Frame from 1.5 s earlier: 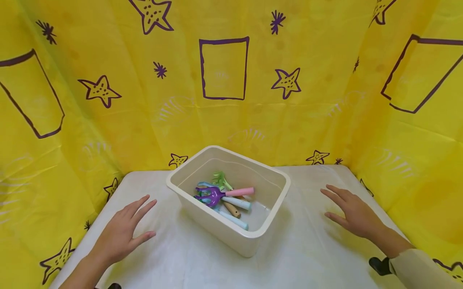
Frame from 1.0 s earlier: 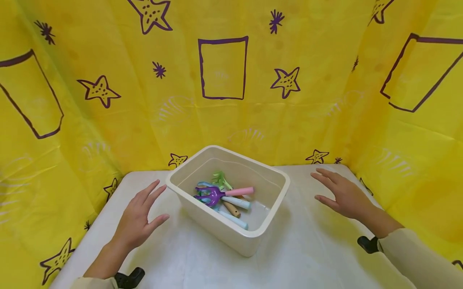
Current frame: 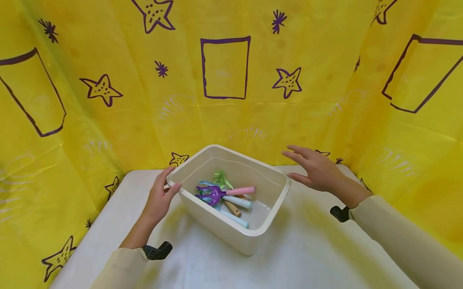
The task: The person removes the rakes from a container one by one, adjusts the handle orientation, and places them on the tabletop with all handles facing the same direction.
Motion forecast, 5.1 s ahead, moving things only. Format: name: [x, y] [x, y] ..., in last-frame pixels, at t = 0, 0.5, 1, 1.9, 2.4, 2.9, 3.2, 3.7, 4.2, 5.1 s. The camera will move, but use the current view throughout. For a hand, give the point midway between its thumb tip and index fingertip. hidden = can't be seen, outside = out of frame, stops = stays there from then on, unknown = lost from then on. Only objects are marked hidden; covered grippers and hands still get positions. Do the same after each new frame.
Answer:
purple rake with pink handle: [226, 193] [226, 193] [226, 193] [226, 193] [226, 193] [226, 193] [225, 193] [222, 192] [224, 194] [221, 177]
right hand: [284, 167] [261, 161] [238, 159] [217, 174] [215, 183] [221, 195] [222, 194] [219, 188] [224, 198] [222, 181]

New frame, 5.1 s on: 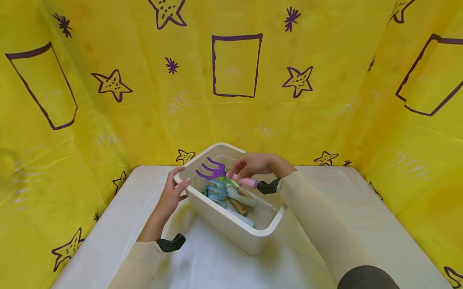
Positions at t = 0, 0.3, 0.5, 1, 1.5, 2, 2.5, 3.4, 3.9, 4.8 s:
purple rake with pink handle: [229, 175] [236, 165] [243, 157] [269, 145] [293, 153] [303, 178] [307, 197] [307, 199] [305, 195] [302, 184]
right hand: [229, 179] [237, 170] [244, 163] [270, 151] [293, 158] [303, 182] [305, 199] [312, 215] [309, 210] [306, 196]

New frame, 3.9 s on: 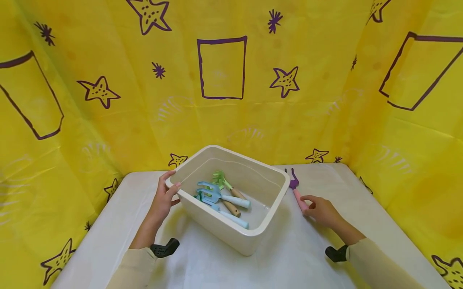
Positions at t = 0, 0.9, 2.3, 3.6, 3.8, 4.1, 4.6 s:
purple rake with pink handle: [297, 193] [293, 182] [286, 181] stops
right hand: [301, 208] [297, 194] [248, 138] [211, 176] [213, 184] [216, 194] [215, 202]

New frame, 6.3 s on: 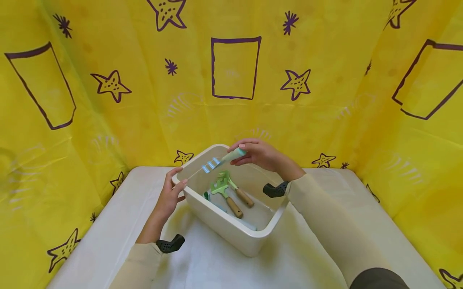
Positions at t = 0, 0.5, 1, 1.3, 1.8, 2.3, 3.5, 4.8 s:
light blue rake with mint handle: [225, 159] [246, 143] [274, 144] [287, 153] [304, 166] [318, 181] [324, 191] [318, 184]
right hand: [232, 150] [263, 134] [293, 140] [305, 150] [319, 167] [327, 183] [332, 208] [326, 201]

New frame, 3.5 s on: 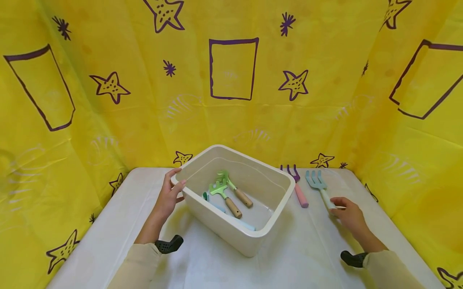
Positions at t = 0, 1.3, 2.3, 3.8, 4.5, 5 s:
light blue rake with mint handle: [322, 190] [316, 184] [312, 184] stops
right hand: [330, 207] [324, 201] [323, 184] [228, 134] [218, 163] [221, 185]

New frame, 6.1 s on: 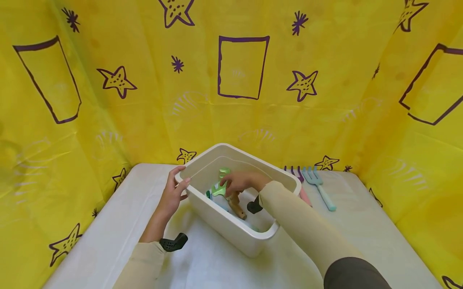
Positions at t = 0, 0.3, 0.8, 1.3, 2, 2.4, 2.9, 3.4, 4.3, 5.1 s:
small green rake with wooden handle: [232, 181] [228, 178] [226, 178] [229, 175] [227, 160] [234, 152] [256, 143] [284, 144] [320, 170] [343, 190]
right hand: [220, 192] [219, 190] [221, 182] [226, 167] [231, 145] [243, 136] [274, 131] [303, 138] [329, 171] [347, 192]

